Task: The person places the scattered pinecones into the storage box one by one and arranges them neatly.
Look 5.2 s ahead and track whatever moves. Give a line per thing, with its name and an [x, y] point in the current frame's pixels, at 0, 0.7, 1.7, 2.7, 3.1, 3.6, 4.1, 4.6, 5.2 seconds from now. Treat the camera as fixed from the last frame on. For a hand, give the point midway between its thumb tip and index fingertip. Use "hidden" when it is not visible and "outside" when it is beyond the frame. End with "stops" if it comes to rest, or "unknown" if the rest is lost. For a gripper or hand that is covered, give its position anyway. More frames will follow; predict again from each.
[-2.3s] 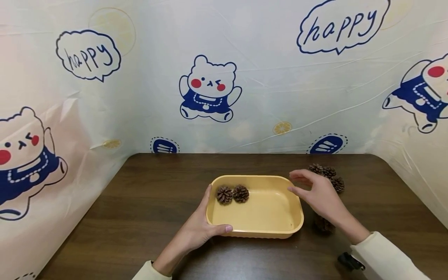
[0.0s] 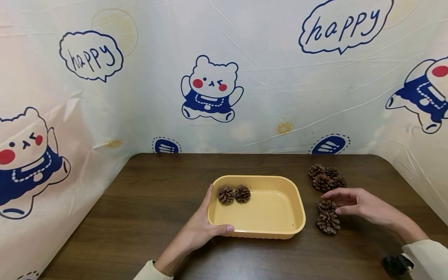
small brown pinecone: [326, 207] [327, 208] [329, 206] [329, 202] [326, 200] [322, 196] [314, 193] [300, 191] [285, 190]
right hand: [323, 204] [322, 206] [324, 204] [323, 200] [320, 198] [314, 195] [306, 192] [293, 191] [278, 188]

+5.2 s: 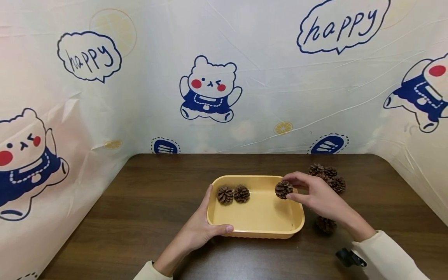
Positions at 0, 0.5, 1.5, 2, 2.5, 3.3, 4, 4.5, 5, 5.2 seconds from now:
small brown pinecone: [283, 190] [270, 189] [259, 189] [259, 189] [259, 190] stops
right hand: [277, 188] [263, 187] [251, 188] [251, 189] [251, 190] [251, 191] stops

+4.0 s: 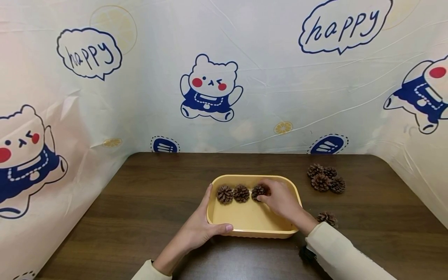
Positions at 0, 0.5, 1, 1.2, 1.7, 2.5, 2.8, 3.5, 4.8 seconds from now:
right hand: [251, 192] [251, 193] [251, 193] [251, 193] [252, 192] [251, 192] [251, 193] [253, 190] [266, 185]

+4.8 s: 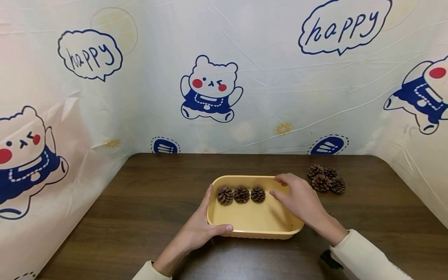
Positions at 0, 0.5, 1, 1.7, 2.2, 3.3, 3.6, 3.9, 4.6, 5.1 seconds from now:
right hand: [267, 186] [280, 186] [291, 188] [305, 196] [312, 202] [317, 217] [319, 220] stops

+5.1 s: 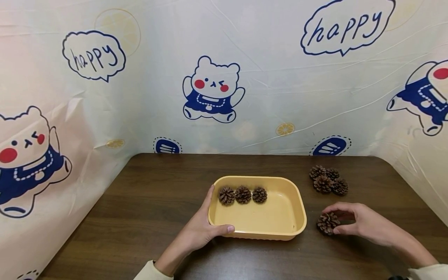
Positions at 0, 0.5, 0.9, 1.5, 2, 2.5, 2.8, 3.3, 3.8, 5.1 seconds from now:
large brown pinecone: [328, 223] [326, 220] [323, 217] [321, 210] [313, 201] [299, 192] [292, 189] [286, 188] [281, 189] [277, 193]
right hand: [321, 222] [320, 218] [317, 214] [315, 209] [305, 200] [293, 192] [285, 188] [280, 187] [276, 189] [268, 193]

